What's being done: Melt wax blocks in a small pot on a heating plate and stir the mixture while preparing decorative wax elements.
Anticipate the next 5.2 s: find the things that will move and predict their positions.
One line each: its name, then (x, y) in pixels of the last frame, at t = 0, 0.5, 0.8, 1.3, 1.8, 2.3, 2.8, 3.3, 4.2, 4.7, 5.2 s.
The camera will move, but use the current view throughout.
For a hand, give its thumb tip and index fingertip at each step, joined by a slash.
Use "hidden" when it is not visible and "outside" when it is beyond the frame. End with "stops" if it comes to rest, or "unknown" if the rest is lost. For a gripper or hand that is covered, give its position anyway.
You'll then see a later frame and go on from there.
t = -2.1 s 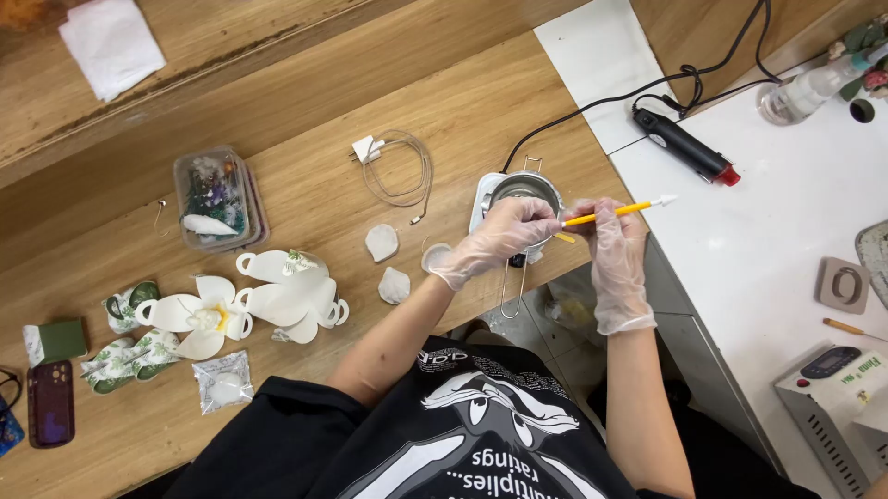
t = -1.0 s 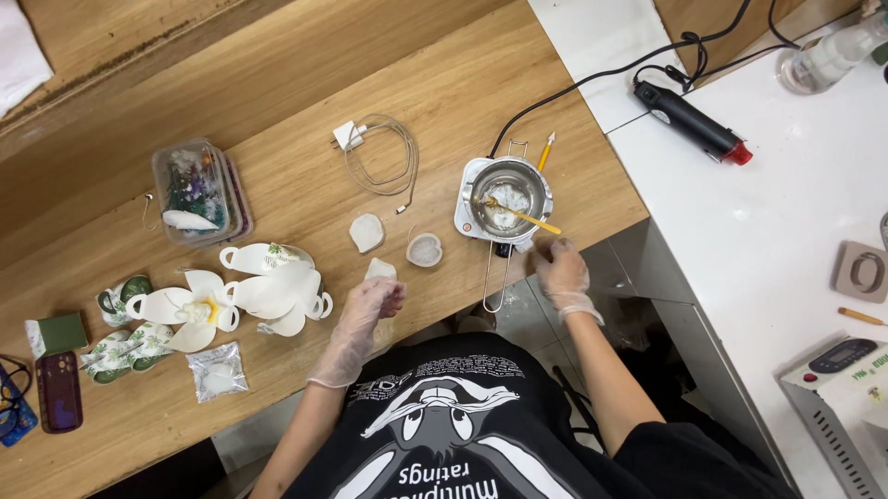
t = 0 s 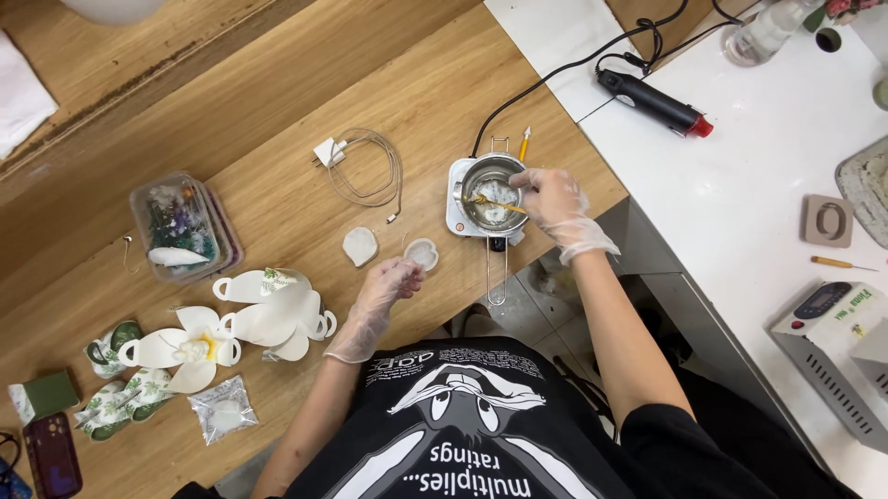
long gold spoon: (504, 207) (504, 207) (504, 207) (504, 207) (504, 207) (504, 207) (511, 208) (533, 190) (537, 201) (522, 211) (530, 199)
left hand: (411, 263)/(417, 273) (388, 272)/(396, 282) (376, 279)/(385, 285) (399, 287)/(409, 294) (392, 290)/(402, 294) (406, 264)/(416, 275) (488, 274)/(488, 274) (463, 266)/(447, 223) (453, 261)/(448, 222) stops
right hand: (530, 192)/(514, 185) (585, 217)/(588, 212) (575, 225)/(576, 220) (571, 211)/(573, 210) (567, 207)/(570, 205) (525, 197)/(512, 191) (527, 223)/(533, 218) (550, 186)/(549, 183) (559, 193)/(553, 189) (529, 223)/(523, 215) (537, 204)/(532, 201)

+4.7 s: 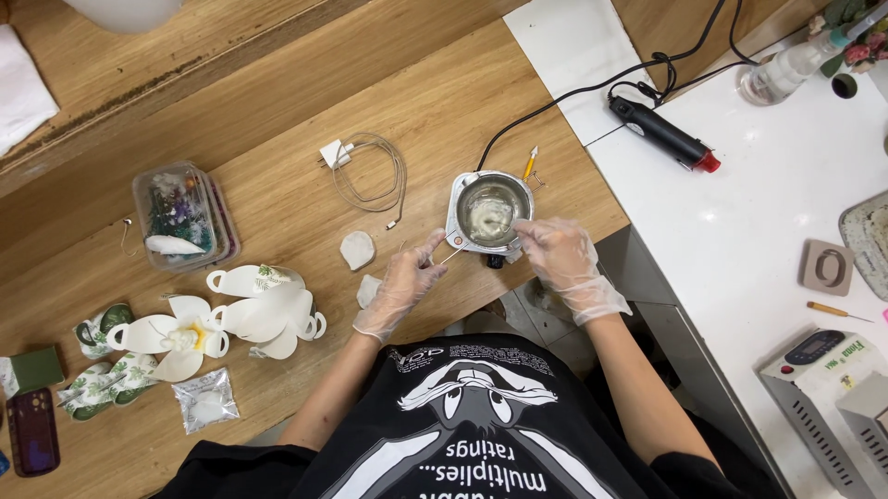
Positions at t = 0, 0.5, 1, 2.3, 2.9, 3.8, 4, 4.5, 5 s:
long gold spoon: (516, 227) (525, 216) (506, 221) (506, 210) (516, 208) (521, 220) (512, 211) (507, 235) (521, 234)
right hand: (523, 239)/(517, 230) (532, 220)/(528, 216) (529, 229)/(520, 226) (528, 230)/(526, 233) (534, 224)/(536, 223) (543, 227)/(554, 237) (537, 234)/(532, 238) (537, 238)/(550, 246) (540, 220)/(551, 231)

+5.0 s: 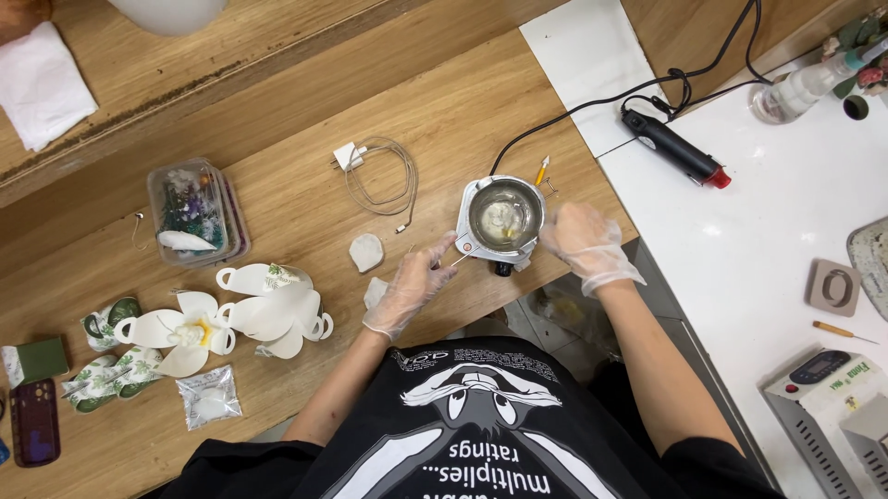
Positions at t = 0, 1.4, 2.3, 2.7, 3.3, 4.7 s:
long gold spoon: (531, 237) (528, 210) (532, 209) (536, 229) (534, 231) (528, 230)
right hand: (549, 225)/(560, 237) (543, 220)/(552, 226) (549, 219)/(551, 221) (553, 225)/(556, 235) (545, 231)/(555, 235) (544, 237)/(557, 249)

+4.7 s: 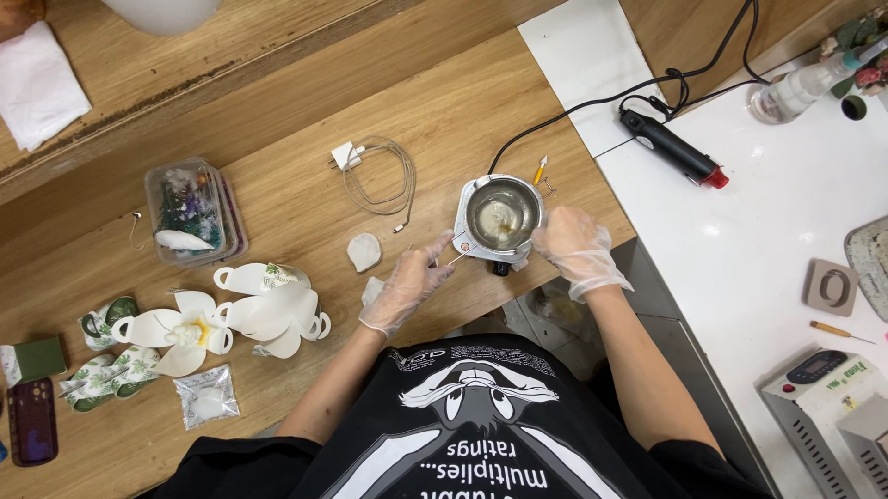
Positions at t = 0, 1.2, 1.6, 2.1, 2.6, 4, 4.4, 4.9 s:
long gold spoon: (527, 229) (539, 217) (534, 208) (547, 211) (531, 232) (540, 232) (521, 236) (533, 232)
white petal-shaped silicone mold: (364, 251) (364, 251) (364, 251) (364, 251) (364, 251) (380, 252) (383, 252) (465, 226)
left hand: (451, 270)/(450, 230) (454, 268)/(452, 229) (455, 269)/(452, 230) (453, 270)/(435, 230) (445, 275)/(434, 246) (395, 260)/(363, 240) (393, 256)/(374, 247) (453, 231)/(467, 212)
right hand: (543, 235)/(556, 247) (552, 225)/(557, 237) (557, 214)/(557, 224) (581, 222)/(575, 227) (547, 234)/(547, 232) (568, 229)/(560, 226) (559, 241)/(549, 238) (586, 241)/(573, 238)

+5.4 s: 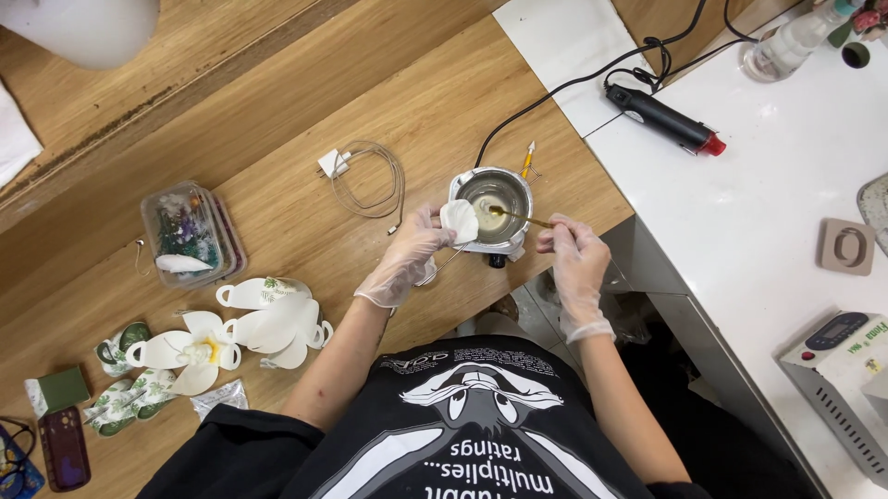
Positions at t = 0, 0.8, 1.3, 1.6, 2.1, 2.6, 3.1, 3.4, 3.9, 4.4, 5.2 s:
long gold spoon: (526, 218) (507, 228) (510, 222) (519, 214) (523, 213) (514, 212) (524, 211) (525, 205) (505, 217) (526, 206) (529, 206)
white petal-shaped silicone mold: (458, 222) (467, 219) (456, 220) (456, 221) (467, 223) (460, 225) (470, 221) (467, 222) (476, 219) stops
left hand: (456, 236)/(461, 202) (457, 220)/(463, 215) (449, 221)/(450, 208) (445, 219)/(453, 212) (453, 217)/(462, 216) (444, 226)/(460, 220) (452, 217)/(459, 212) (456, 216)/(461, 211) stops
right hand: (561, 223)/(553, 217) (552, 236)/(542, 232) (537, 221)/(530, 217) (558, 224)/(549, 218) (556, 224)/(549, 216) (551, 218)/(542, 214) (557, 224)/(550, 218) (547, 208)/(541, 202) (550, 227)/(541, 224) (546, 209)/(542, 203) (554, 219)/(548, 208)

